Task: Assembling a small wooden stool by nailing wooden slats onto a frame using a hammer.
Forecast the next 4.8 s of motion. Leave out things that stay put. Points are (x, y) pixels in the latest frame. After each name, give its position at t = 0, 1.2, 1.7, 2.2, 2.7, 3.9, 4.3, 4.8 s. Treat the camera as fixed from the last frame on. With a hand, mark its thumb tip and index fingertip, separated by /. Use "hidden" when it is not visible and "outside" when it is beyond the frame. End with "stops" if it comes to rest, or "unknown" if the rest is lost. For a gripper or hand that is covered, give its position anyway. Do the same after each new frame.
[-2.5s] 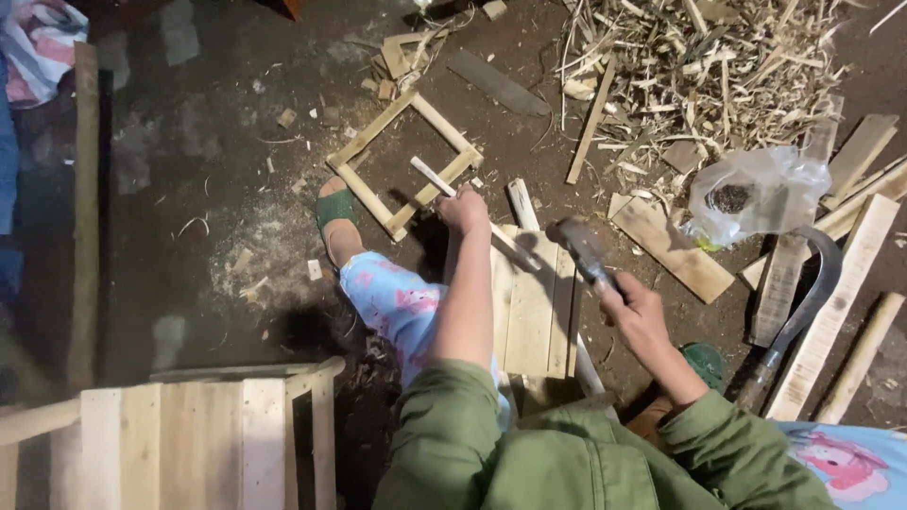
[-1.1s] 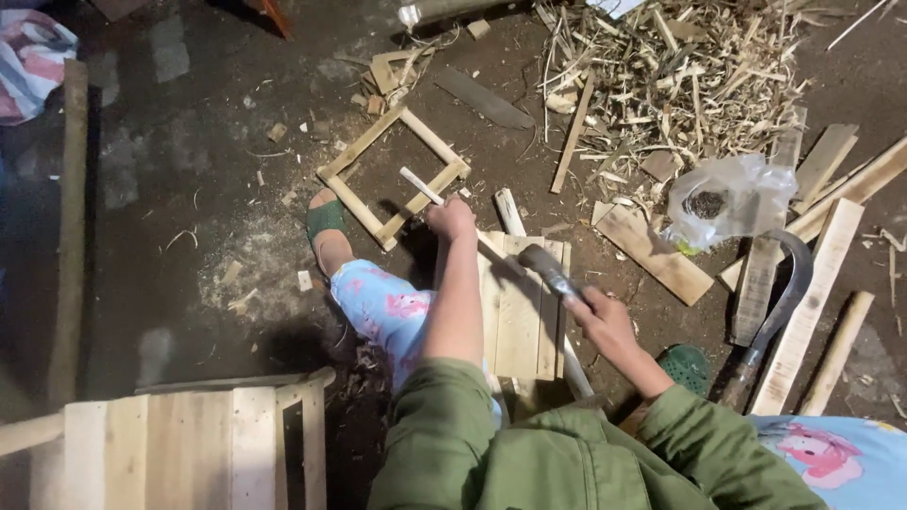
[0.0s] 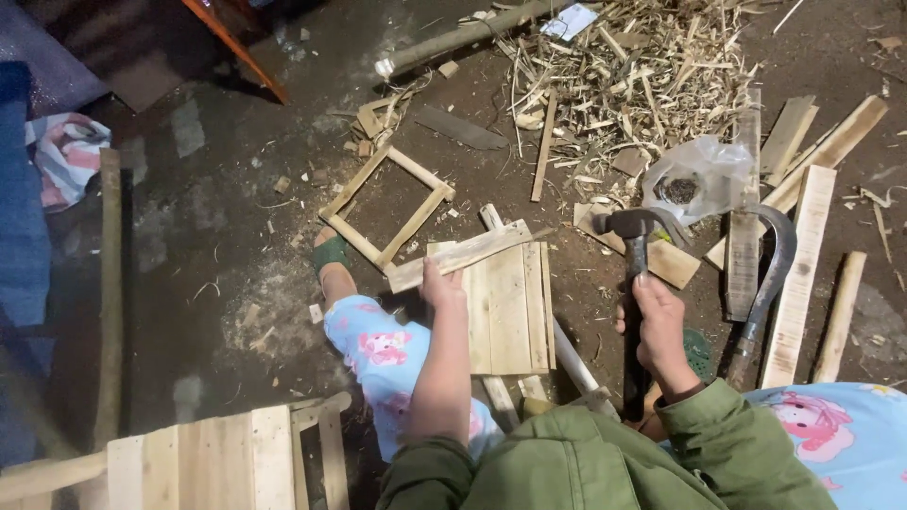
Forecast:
claw hammer with dark handle: (635, 290) (615, 291) (569, 277) (562, 266) (573, 259) (580, 265) (563, 265) (558, 276)
short flat wooden slat: (459, 255) (469, 283) (464, 282) (456, 285) stops
left hand: (424, 258)/(422, 267) (510, 265)/(490, 241) (502, 259)/(492, 239) (501, 258)/(490, 239) stops
right hand: (640, 277)/(625, 288) (614, 277)/(606, 295) (562, 272)/(566, 286) (557, 267)/(562, 281) (566, 256)/(567, 272) (576, 254)/(573, 270) (560, 257)/(559, 275) (557, 259)/(554, 273)

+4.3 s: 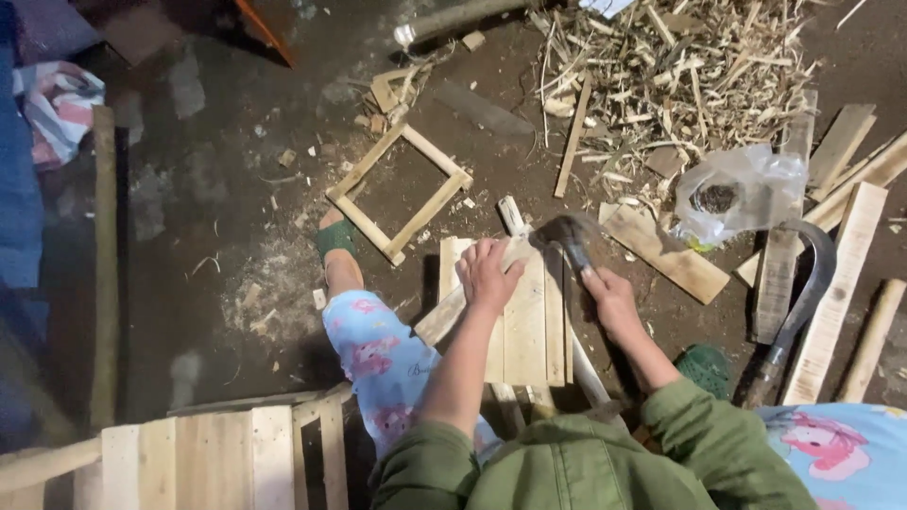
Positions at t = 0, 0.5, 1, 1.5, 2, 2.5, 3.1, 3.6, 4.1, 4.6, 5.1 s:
claw hammer with dark handle: (592, 283) (588, 295) (588, 293) (678, 361) (675, 358) (623, 313) (596, 301) (614, 284) (592, 293) (605, 324) (615, 357)
short flat wooden slat: (472, 290) (473, 295) (475, 298) (487, 294) (496, 290) (491, 284) (485, 284) (486, 280) (486, 280) (511, 291) (511, 291)
left hand: (523, 268)/(508, 247) (524, 268)/(508, 250) (525, 267)/(508, 252) (533, 268)/(520, 240) (535, 268)/(536, 241) (533, 267)/(516, 242) (533, 268)/(516, 243) (532, 266)/(516, 241) (530, 265)/(513, 241) (499, 240)/(473, 217) (712, 334)/(723, 347)
right hand: (590, 275)/(587, 293) (587, 277)/(582, 291) (584, 277)/(579, 289) (689, 322)/(654, 342) (664, 319)/(645, 342) (613, 281)/(602, 296) (588, 275)/(581, 289) (613, 264)/(598, 277) (584, 273)/(577, 288) (563, 316)/(578, 310) (783, 226)/(737, 229)

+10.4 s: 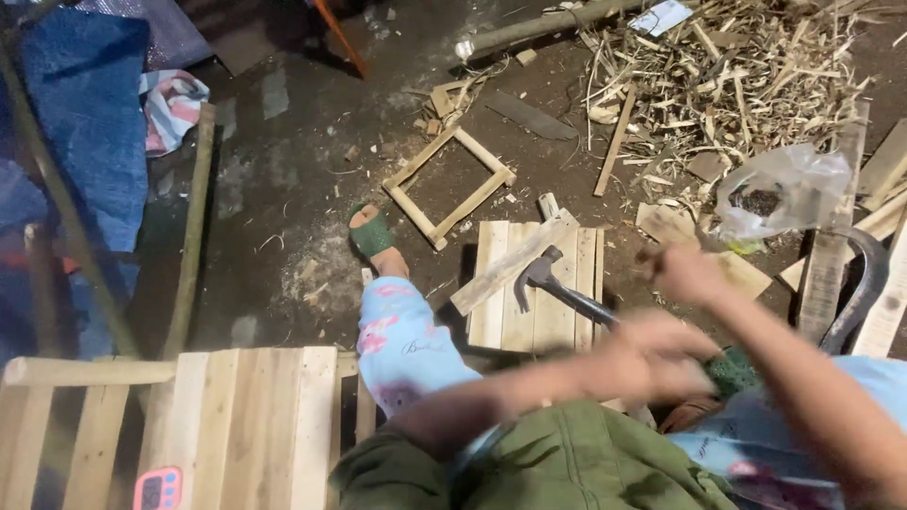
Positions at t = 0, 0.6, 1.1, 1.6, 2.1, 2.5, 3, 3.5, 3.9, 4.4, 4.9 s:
claw hammer with dark handle: (584, 306) (592, 274) (602, 239) (603, 234) (615, 229) (608, 227) (613, 192) (639, 216) (628, 237) (638, 240) (615, 273)
short flat wooden slat: (514, 262) (505, 260) (500, 265) (495, 264) (496, 265) (498, 263) (496, 264) (496, 264) (501, 263) (504, 253) (485, 241)
left hand: (702, 390)/(722, 345) (523, 255)/(525, 227) (552, 245)/(535, 223) (549, 242)/(532, 227) (546, 242)/(530, 227) (548, 243)/(532, 227) (545, 243)/(529, 227) (542, 243)/(526, 227) (551, 241)/(531, 224) (554, 238)/(541, 209) (543, 245)/(533, 205)
right hand: (644, 278)/(646, 272) (598, 312)/(605, 314) (615, 279)/(612, 301) (621, 273)/(612, 290) (640, 267)/(625, 282) (620, 274)/(606, 285) (646, 255)/(626, 270) (664, 261)/(648, 277) (634, 289)/(631, 311) (639, 290)/(636, 310) (608, 320)/(626, 320)

